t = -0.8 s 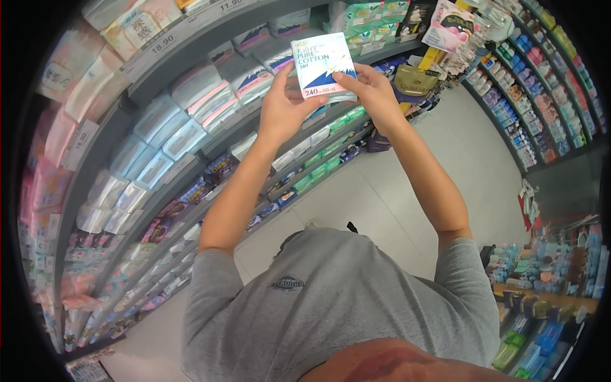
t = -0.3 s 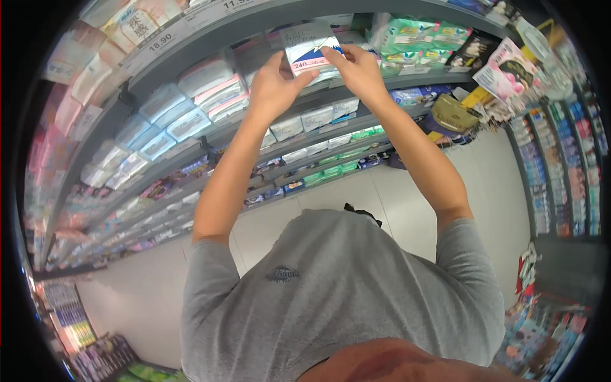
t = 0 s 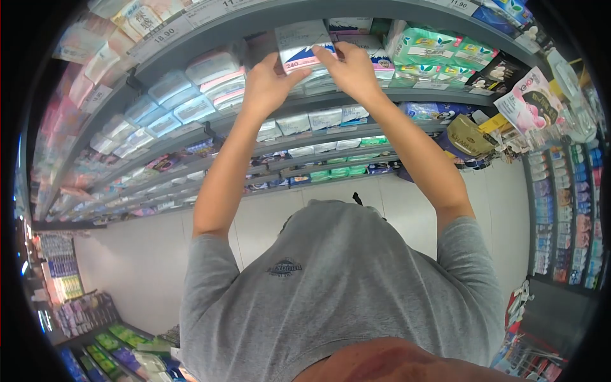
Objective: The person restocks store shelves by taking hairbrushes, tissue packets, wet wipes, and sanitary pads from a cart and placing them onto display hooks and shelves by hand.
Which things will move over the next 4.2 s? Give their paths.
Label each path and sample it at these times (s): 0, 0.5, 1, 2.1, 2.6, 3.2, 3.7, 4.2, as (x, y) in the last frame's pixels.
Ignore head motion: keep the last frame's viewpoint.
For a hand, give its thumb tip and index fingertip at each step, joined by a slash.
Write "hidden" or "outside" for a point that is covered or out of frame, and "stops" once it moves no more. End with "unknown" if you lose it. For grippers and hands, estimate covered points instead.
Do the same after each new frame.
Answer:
white and blue sanitary pad pack with pale pink 240 label: (305, 47) (271, 59) (271, 65) stops
left hand: (308, 72)/(288, 64) (263, 81)/(248, 69) (255, 83)/(241, 76) (302, 317)/(304, 320) (238, 312)/(238, 312) (281, 326)/(288, 325) (176, 333)/(180, 333) (157, 369)/(158, 370)
right hand: (316, 50)/(332, 59) (282, 76)/(298, 54) (290, 84)/(294, 54) (385, 207)/(388, 209) (221, 226)/(224, 225) (237, 213)/(240, 210) (148, 278)/(150, 276) (139, 311)/(139, 308)

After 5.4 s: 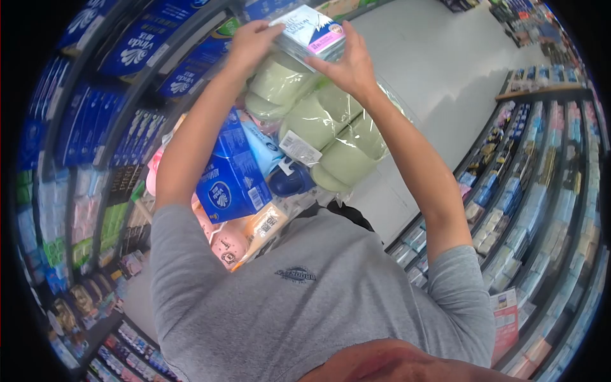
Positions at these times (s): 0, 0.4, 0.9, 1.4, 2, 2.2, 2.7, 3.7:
white and blue sanitary pad pack with bright pink stripe: (307, 32) (404, 63) (454, 293) outside outside outside outside outside
left hand: (282, 26)/(279, 29) (367, 35)/(367, 43) (447, 286)/(449, 277) outside outside outside outside outside
right hand: (309, 61)/(348, 24) (399, 95)/(451, 72) (432, 309)/(452, 308) outside outside outside outside outside

